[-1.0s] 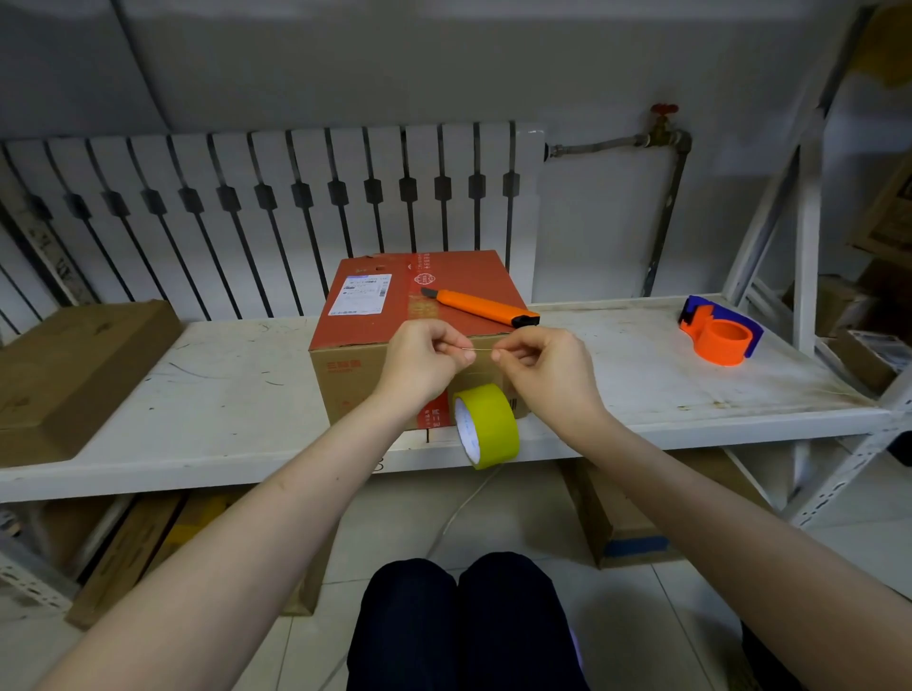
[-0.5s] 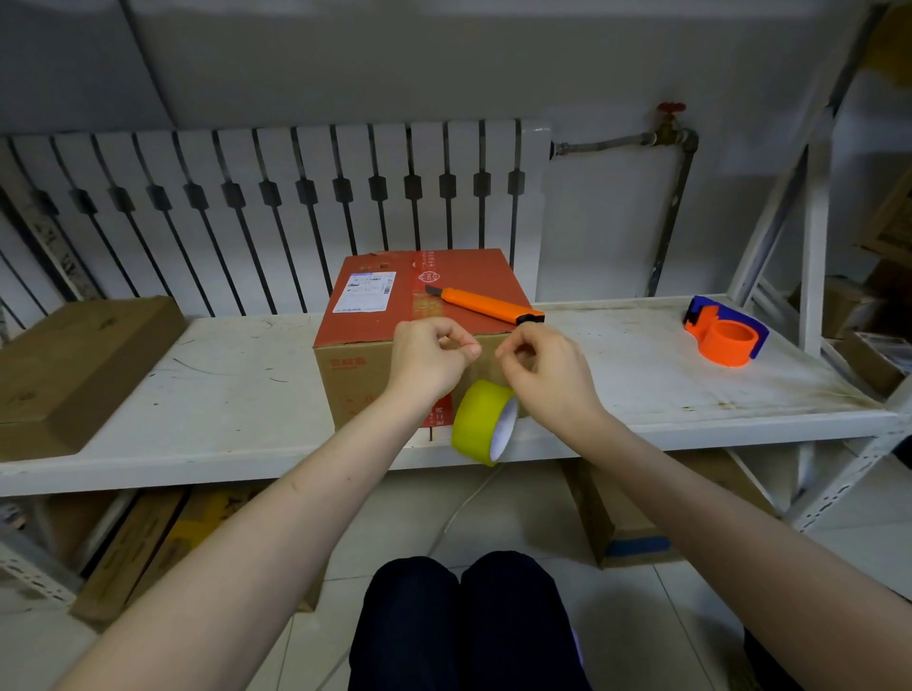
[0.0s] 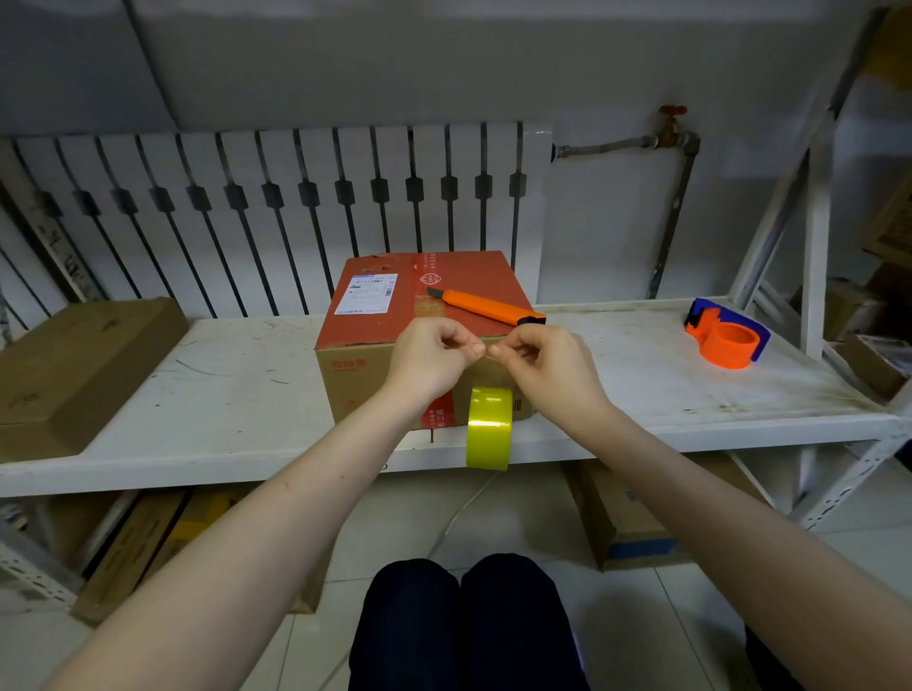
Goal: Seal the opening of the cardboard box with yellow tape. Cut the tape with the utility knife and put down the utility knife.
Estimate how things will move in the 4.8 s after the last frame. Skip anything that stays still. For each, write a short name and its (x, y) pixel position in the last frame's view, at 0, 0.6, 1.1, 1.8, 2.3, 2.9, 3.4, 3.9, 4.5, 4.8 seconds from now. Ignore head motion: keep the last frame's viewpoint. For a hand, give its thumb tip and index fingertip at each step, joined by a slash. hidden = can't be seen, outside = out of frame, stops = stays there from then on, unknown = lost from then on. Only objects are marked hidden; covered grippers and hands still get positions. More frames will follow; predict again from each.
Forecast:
yellow tape roll: (489, 427) (492, 420) (527, 374) (547, 354) (597, 362) (656, 346) (683, 334) (677, 344) stops
orange utility knife: (487, 306) (487, 306) (487, 306) (487, 306) (487, 306) (487, 306) (487, 306) (487, 306) (491, 288) (488, 290)
left hand: (484, 340)/(485, 346) (487, 335)/(488, 384) (527, 390)/(534, 372) (539, 383)/(548, 359) (588, 388)/(590, 374) (634, 356)/(634, 340) (615, 299)/(627, 300) (573, 266)/(584, 266) (442, 281)/(449, 283) (473, 250)/(487, 271)
right hand: (489, 347)/(493, 356) (493, 334)/(488, 344) (542, 308)/(544, 322) (606, 315)/(587, 316) (624, 326)/(625, 326) (658, 351)/(662, 355) (677, 356)/(673, 357) (612, 290)/(599, 287) (501, 286)/(509, 301) (500, 275)/(479, 308)

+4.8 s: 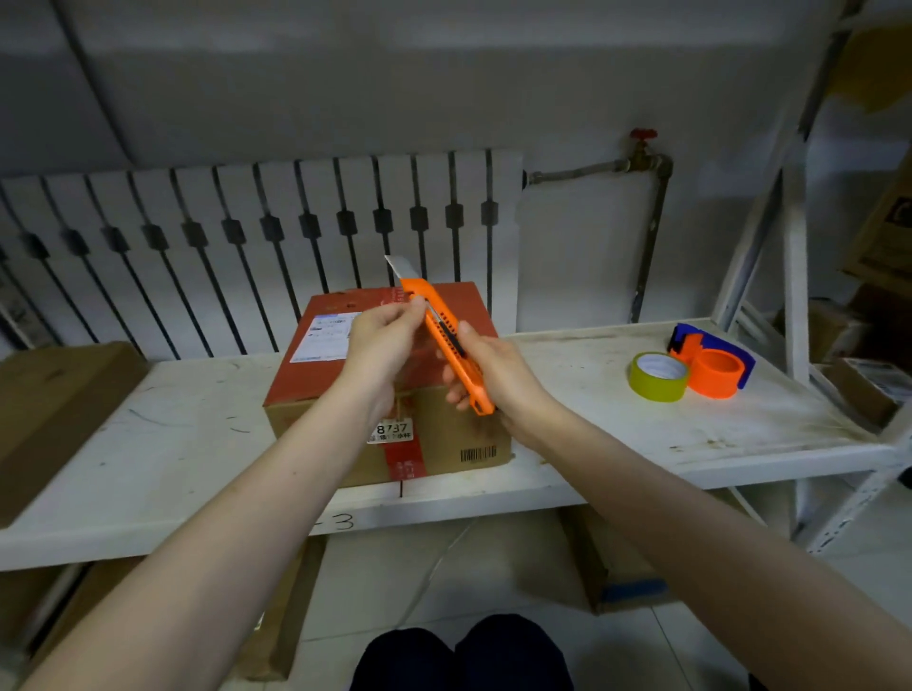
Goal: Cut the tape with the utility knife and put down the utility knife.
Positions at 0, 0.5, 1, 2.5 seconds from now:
orange utility knife: (446, 339) (501, 352) (520, 364) (593, 375)
left hand: (428, 295)/(445, 317) (426, 365)/(420, 358) (424, 376)/(426, 376) (513, 357)/(497, 340)
right hand: (458, 323)/(436, 359) (503, 336)/(482, 364) (516, 356)/(496, 369) (607, 379)/(617, 380)

